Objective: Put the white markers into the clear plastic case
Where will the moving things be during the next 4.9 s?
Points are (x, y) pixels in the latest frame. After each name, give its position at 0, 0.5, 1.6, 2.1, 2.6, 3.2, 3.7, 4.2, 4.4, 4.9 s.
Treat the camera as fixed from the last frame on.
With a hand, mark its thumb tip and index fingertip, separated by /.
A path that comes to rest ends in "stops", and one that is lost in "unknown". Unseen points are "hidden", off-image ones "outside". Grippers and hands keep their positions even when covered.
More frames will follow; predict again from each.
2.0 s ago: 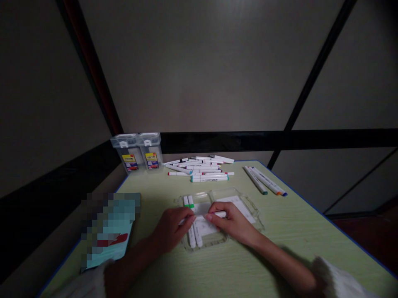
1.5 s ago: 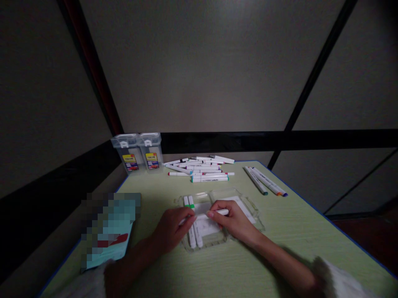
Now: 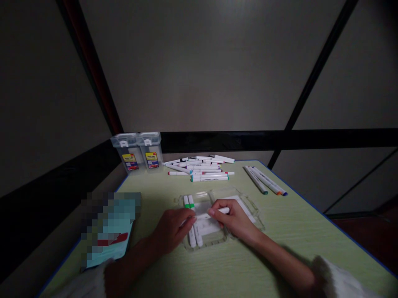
left hand: (194, 219)/(195, 221) (194, 218)/(196, 219) (195, 218)/(197, 217) (193, 220)/(197, 212) (194, 220)/(195, 219) (194, 220)/(193, 224) stops
right hand: (207, 211)/(214, 219) (207, 210)/(213, 218) (207, 209)/(214, 218) (211, 200)/(219, 211) (211, 202)/(219, 212) (211, 202)/(219, 214) (208, 208)/(215, 216) stops

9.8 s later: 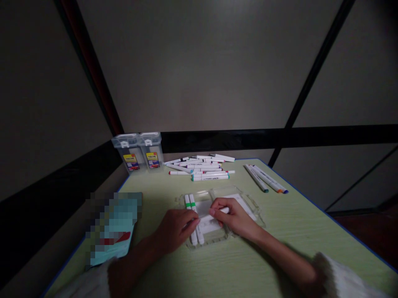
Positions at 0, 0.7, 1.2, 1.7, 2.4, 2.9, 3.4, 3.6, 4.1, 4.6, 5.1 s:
white marker with purple band: (206, 218) (210, 211) (210, 211) (210, 212) (209, 213) (208, 213) (208, 213) (207, 215) (209, 212) stops
left hand: (197, 222)/(196, 225) (198, 221)/(199, 212) (196, 221)/(199, 213) (197, 221)/(199, 216) (197, 222)/(198, 219) (197, 221)/(198, 218) (197, 221)/(197, 219) (199, 223)/(198, 221) (198, 221)/(199, 214) stops
right hand: (207, 211)/(213, 218) (215, 196)/(223, 210) (215, 198)/(223, 211) (214, 200)/(222, 212) (212, 202)/(221, 214) (212, 201)/(221, 213) (211, 203)/(219, 214) (211, 206)/(217, 215) (212, 202)/(219, 211) stops

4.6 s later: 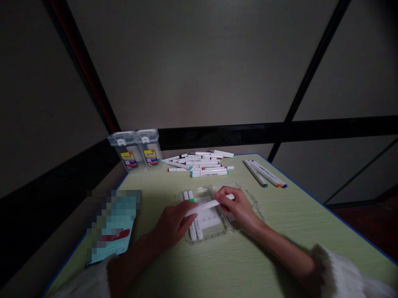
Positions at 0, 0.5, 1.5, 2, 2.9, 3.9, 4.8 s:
right hand: (214, 194)/(221, 205) (212, 196)/(220, 206) (209, 199)/(218, 208) (210, 200)/(217, 210) (209, 200)/(217, 209) (210, 197)/(219, 208) (211, 201)/(218, 213)

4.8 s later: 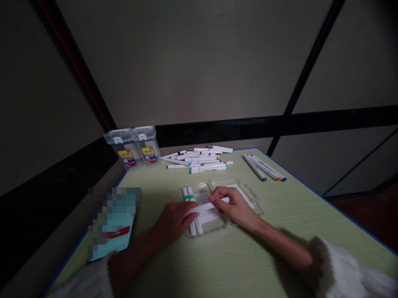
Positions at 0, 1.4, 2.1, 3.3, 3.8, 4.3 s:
right hand: (210, 197)/(217, 208) (208, 200)/(213, 209) (208, 197)/(214, 202) (211, 190)/(222, 203) stops

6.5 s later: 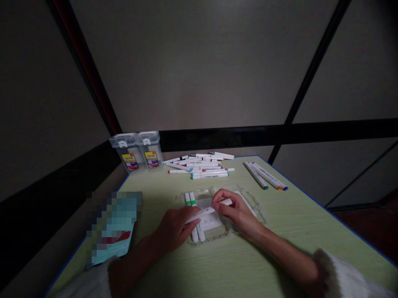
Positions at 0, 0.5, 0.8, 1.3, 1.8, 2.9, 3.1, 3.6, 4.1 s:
white marker with purple band: (208, 211) (208, 214) (208, 214) (206, 216) (205, 220) (211, 209) (212, 208) (211, 204) (210, 203)
left hand: (198, 221)/(200, 213) (198, 221)/(200, 218) (198, 221)/(200, 218) (197, 222)/(199, 221) (197, 223)/(198, 223) (198, 222)/(205, 209) (198, 222)/(203, 209) (193, 214)/(199, 203) (196, 223)/(201, 213)
right hand: (212, 206)/(214, 206) (210, 205)/(214, 212) (211, 208)/(213, 211) (208, 217)/(209, 217) (204, 218)/(206, 223) (216, 198)/(221, 203) (217, 197)/(221, 202) (217, 194)/(221, 198) (218, 192)/(219, 186)

